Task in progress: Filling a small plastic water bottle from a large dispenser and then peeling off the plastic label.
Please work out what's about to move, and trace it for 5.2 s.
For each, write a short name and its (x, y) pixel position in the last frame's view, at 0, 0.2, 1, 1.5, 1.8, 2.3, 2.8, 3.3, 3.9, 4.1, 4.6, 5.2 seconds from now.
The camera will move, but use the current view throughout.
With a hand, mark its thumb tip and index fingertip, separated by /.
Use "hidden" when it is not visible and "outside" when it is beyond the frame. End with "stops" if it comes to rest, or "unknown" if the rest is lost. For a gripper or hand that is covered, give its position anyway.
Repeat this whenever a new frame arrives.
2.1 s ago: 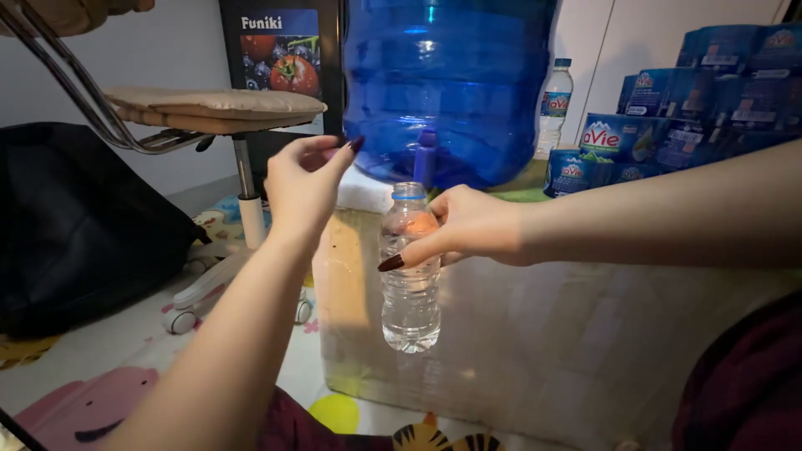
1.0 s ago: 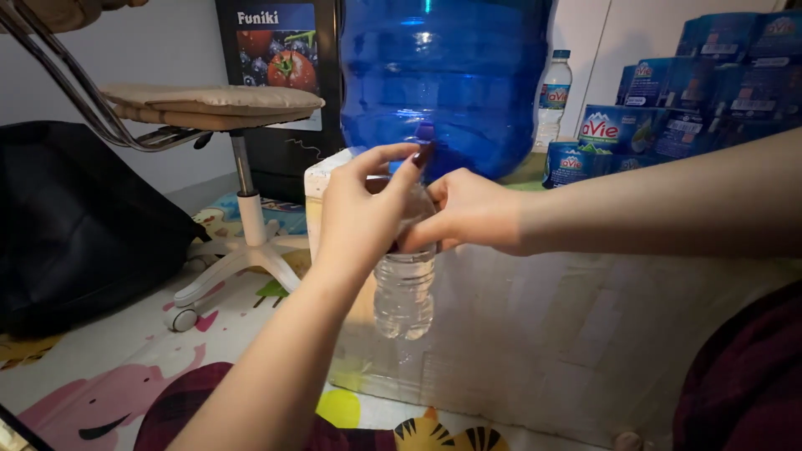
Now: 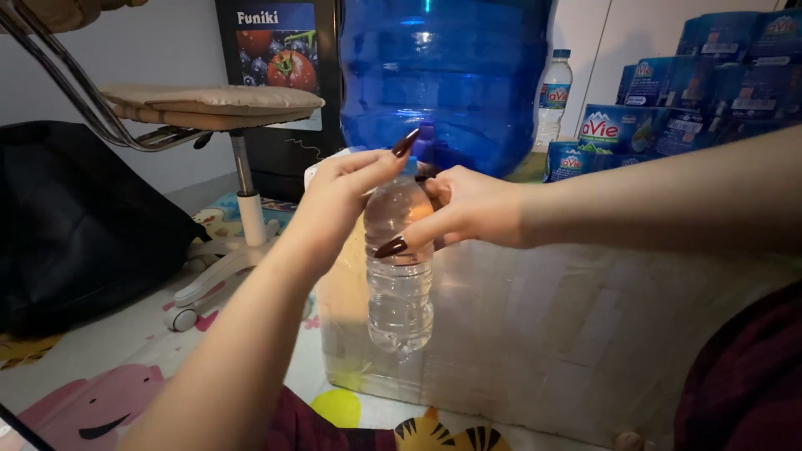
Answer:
small clear plastic bottle: (400, 259) (400, 269) (394, 237) (385, 258) (368, 257) (369, 252) (377, 250) (361, 263) (397, 249) (403, 251) (414, 241) (380, 254)
blue bottle cap: (403, 165) (404, 171) (398, 143) (400, 144) (381, 134) (370, 128) (381, 137) (367, 137) (384, 128) (395, 133) (407, 137) (380, 134)
left hand: (397, 161)/(406, 164) (396, 157)/(427, 173) (426, 267)/(417, 226) (381, 268)/(422, 269) (342, 236)/(413, 229) (321, 214)/(404, 213) (366, 218)/(421, 223) (362, 219)/(427, 218) (372, 208)/(430, 189) (393, 207)/(439, 212) (443, 215)/(440, 230) (359, 210)/(419, 212)
right hand: (400, 247)/(402, 226) (398, 266)/(375, 211) (380, 227)/(407, 217) (398, 131)/(363, 147) (398, 132)/(346, 133) (393, 142)/(354, 138) (401, 147)/(373, 150) (398, 145)/(369, 151) (401, 128)/(377, 126) (412, 131)/(389, 142) (419, 135)/(402, 140) (414, 131)/(392, 131)

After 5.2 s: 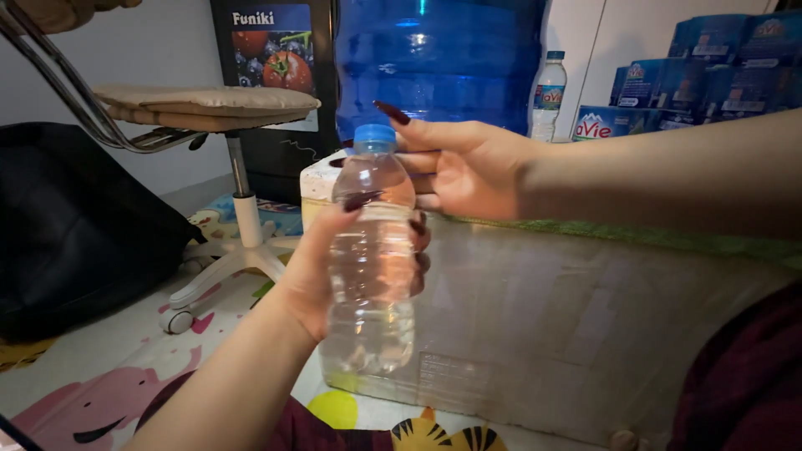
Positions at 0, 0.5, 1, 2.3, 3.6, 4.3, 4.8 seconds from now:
small clear plastic bottle: (373, 253) (380, 252) (423, 232) (527, 167) (514, 155) (466, 155) (424, 167)
blue bottle cap: (373, 135) (382, 133) (429, 120) (554, 54) (530, 34) (521, 26) (463, 44)
blue LaVie plastic label: hidden hidden hidden (699, 67) outside (552, 164) (512, 165)
left hand: (353, 210)/(412, 212) (342, 197)/(422, 201) (442, 202)/(455, 210) (599, 149)/(548, 160) (592, 130)/(544, 142) (526, 169)/(518, 156) (474, 174)/(474, 159)
right hand: (407, 133)/(387, 133) (393, 132)/(374, 148) (441, 125)/(423, 140) (732, 33)/(749, 18) outside (559, 127)/(539, 98) (543, 132)/(518, 128)

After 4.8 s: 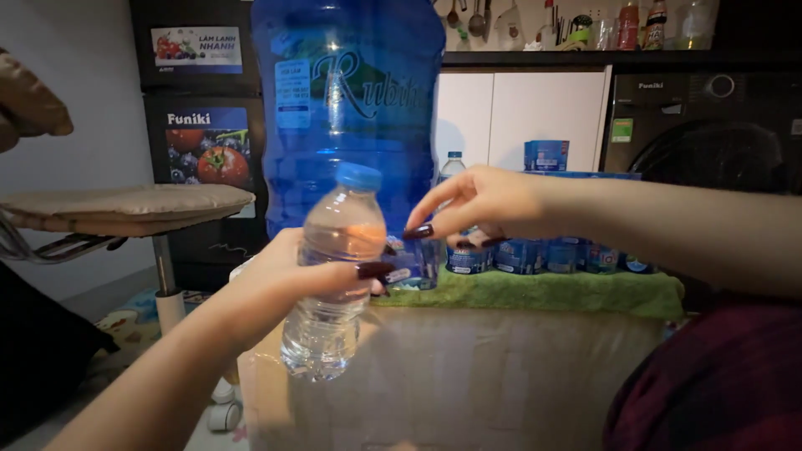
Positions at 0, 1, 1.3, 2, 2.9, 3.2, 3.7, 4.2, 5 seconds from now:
small clear plastic bottle: (335, 273) (338, 290) (339, 290) (306, 299) (330, 286) (364, 272) (397, 269) (400, 272) (377, 258)
blue bottle cap: (358, 177) (372, 196) (372, 197) (321, 206) (319, 200) (345, 190) (389, 187) (394, 190) (383, 169)
blue LaVie plastic label: (411, 263) (410, 293) (413, 285) (411, 278) (423, 289) (428, 281) (443, 271) (443, 268) (408, 233)
left hand: (375, 278)/(379, 261) (376, 295)/(385, 284) (371, 297)/(386, 282) (317, 298)/(338, 266) (324, 247)/(356, 257) (366, 245)/(377, 242) (367, 236)/(419, 240) (396, 240)/(429, 243) (334, 231)/(391, 241)
right hand: (432, 234)/(416, 228) (422, 252)/(414, 259) (434, 253)/(423, 263) (447, 247)/(449, 249) (448, 242)/(435, 245) (442, 225)/(424, 225) (448, 219)/(420, 206) (448, 226)/(424, 206) (440, 236)/(436, 230)

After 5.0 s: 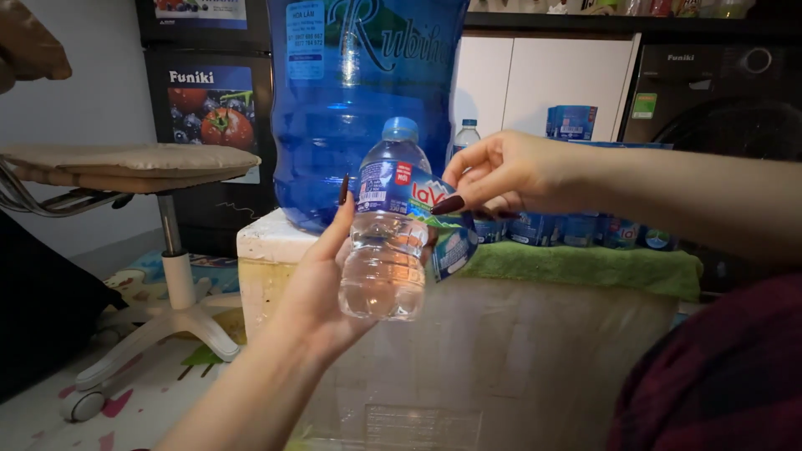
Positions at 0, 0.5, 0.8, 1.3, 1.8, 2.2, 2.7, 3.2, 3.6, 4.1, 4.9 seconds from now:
small clear plastic bottle: (390, 225) (404, 232) (409, 231) (423, 234) (422, 236) (400, 226) (372, 217) (383, 223) (385, 221) (390, 223) (391, 236)
blue bottle cap: (400, 129) (427, 131) (446, 121) (459, 135) (451, 149) (419, 134) (373, 117) (384, 111) (387, 106) (391, 99) (415, 117)
blue LaVie plastic label: (424, 200) (423, 201) (426, 197) (443, 208) (433, 224) (415, 211) (385, 195) (388, 190) (389, 188) (393, 191) (397, 196)
left hand: (345, 195)/(405, 209) (375, 212)/(422, 223) (387, 224)/(440, 231) (370, 219)/(432, 238) (447, 284)/(403, 235) (443, 265)/(410, 249) (401, 228)/(398, 235) (363, 226)/(404, 233) (355, 245)/(427, 234) (365, 249)/(440, 231) (345, 242)/(441, 225)
right hand: (458, 205)/(453, 199) (456, 213)/(470, 202) (459, 212)/(417, 168) (462, 211)/(431, 185) (432, 221)/(428, 194) (433, 229)/(434, 188) (445, 197)/(435, 197) (435, 191)/(440, 195) (431, 186)/(430, 196) (438, 188)/(443, 203) (433, 198)/(381, 176)

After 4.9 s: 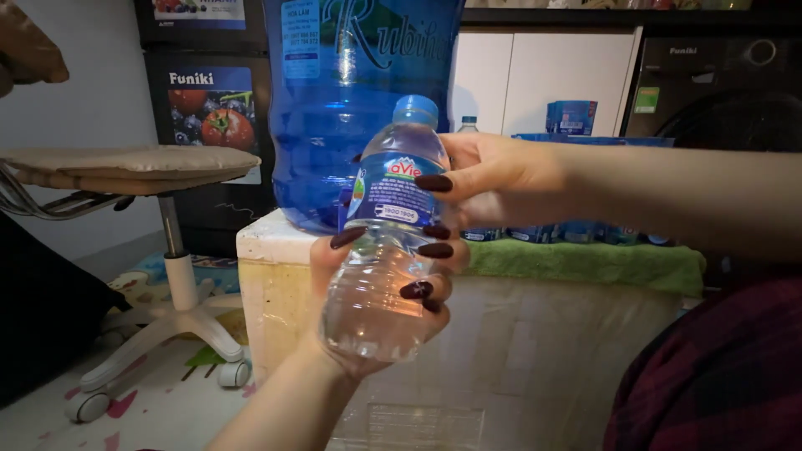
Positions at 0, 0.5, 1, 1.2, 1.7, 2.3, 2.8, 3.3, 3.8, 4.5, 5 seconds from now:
small clear plastic bottle: (392, 232) (416, 243) (407, 253) (407, 255) (406, 254) (404, 253) (405, 258) (401, 253) (406, 251) (404, 258) (397, 255)
blue bottle cap: (416, 110) (417, 142) (409, 158) (409, 159) (407, 158) (404, 157) (406, 162) (401, 159) (405, 150) (406, 161) (395, 160)
blue LaVie plastic label: (399, 190) (416, 227) (401, 230) (403, 228) (398, 232) (397, 230) (403, 230) (393, 231) (402, 225) (403, 233) (392, 224)
left hand: (346, 238)/(443, 220) (400, 220)/(418, 219) (416, 234)/(437, 241) (413, 233)/(434, 245) (414, 239)/(438, 235) (411, 232)/(431, 233) (413, 243)/(434, 246) (435, 239)/(427, 241) (419, 239)/(419, 235) (436, 255)/(428, 253) (423, 246)/(422, 243)
right hand: (434, 192)/(382, 171) (431, 205)/(409, 198) (418, 203)/(410, 226) (427, 198)/(403, 216) (413, 224)/(413, 218) (407, 216)/(409, 220) (432, 193)/(411, 213) (400, 221)/(407, 219) (417, 203)/(403, 199) (417, 213)/(409, 214) (401, 234)/(394, 215)

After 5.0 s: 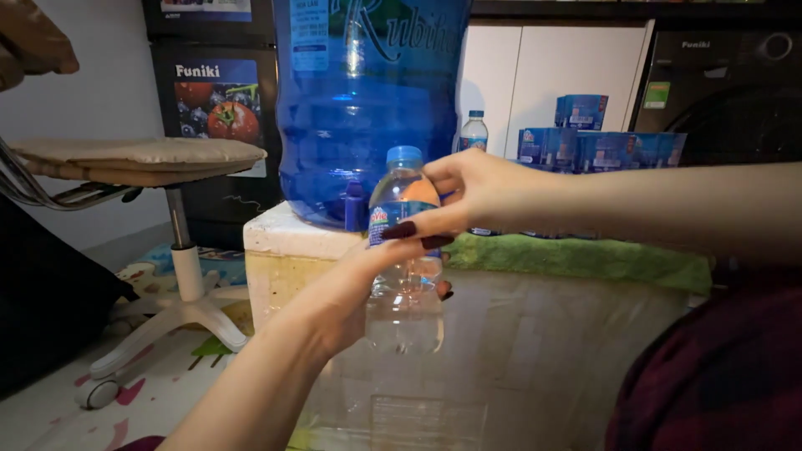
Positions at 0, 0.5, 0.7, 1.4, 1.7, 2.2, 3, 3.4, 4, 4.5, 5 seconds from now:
small clear plastic bottle: (405, 253) (398, 254) (404, 256) (465, 184) (533, 113) (608, 133) (630, 215) (633, 207) (677, 212) stops
blue bottle cap: (403, 157) (397, 159) (403, 163) (492, 93) (566, 29) (610, 92) (653, 154) (653, 146) (703, 155) stops
blue LaVie plastic label: (400, 222) (396, 229) (403, 232) (466, 170) (536, 95) (618, 120) (636, 202) (639, 194) (682, 199) stops
left hand: (431, 244)/(430, 241) (418, 249)/(419, 246) (426, 255)/(425, 251) (485, 220)/(442, 167) (545, 152)/(497, 84) (631, 158)/(586, 119) (602, 164)/(597, 151) (612, 158)/(607, 148) (676, 157)/(678, 144) outside outside
right hand: (409, 231)/(402, 212) (394, 208)/(412, 222) (411, 207)/(406, 223) (498, 90)/(484, 126) (543, 15)/(566, 52) (627, 69)/(630, 87) (655, 155)/(647, 153) (660, 153)/(642, 143) (782, 134)/(777, 135) outside outside

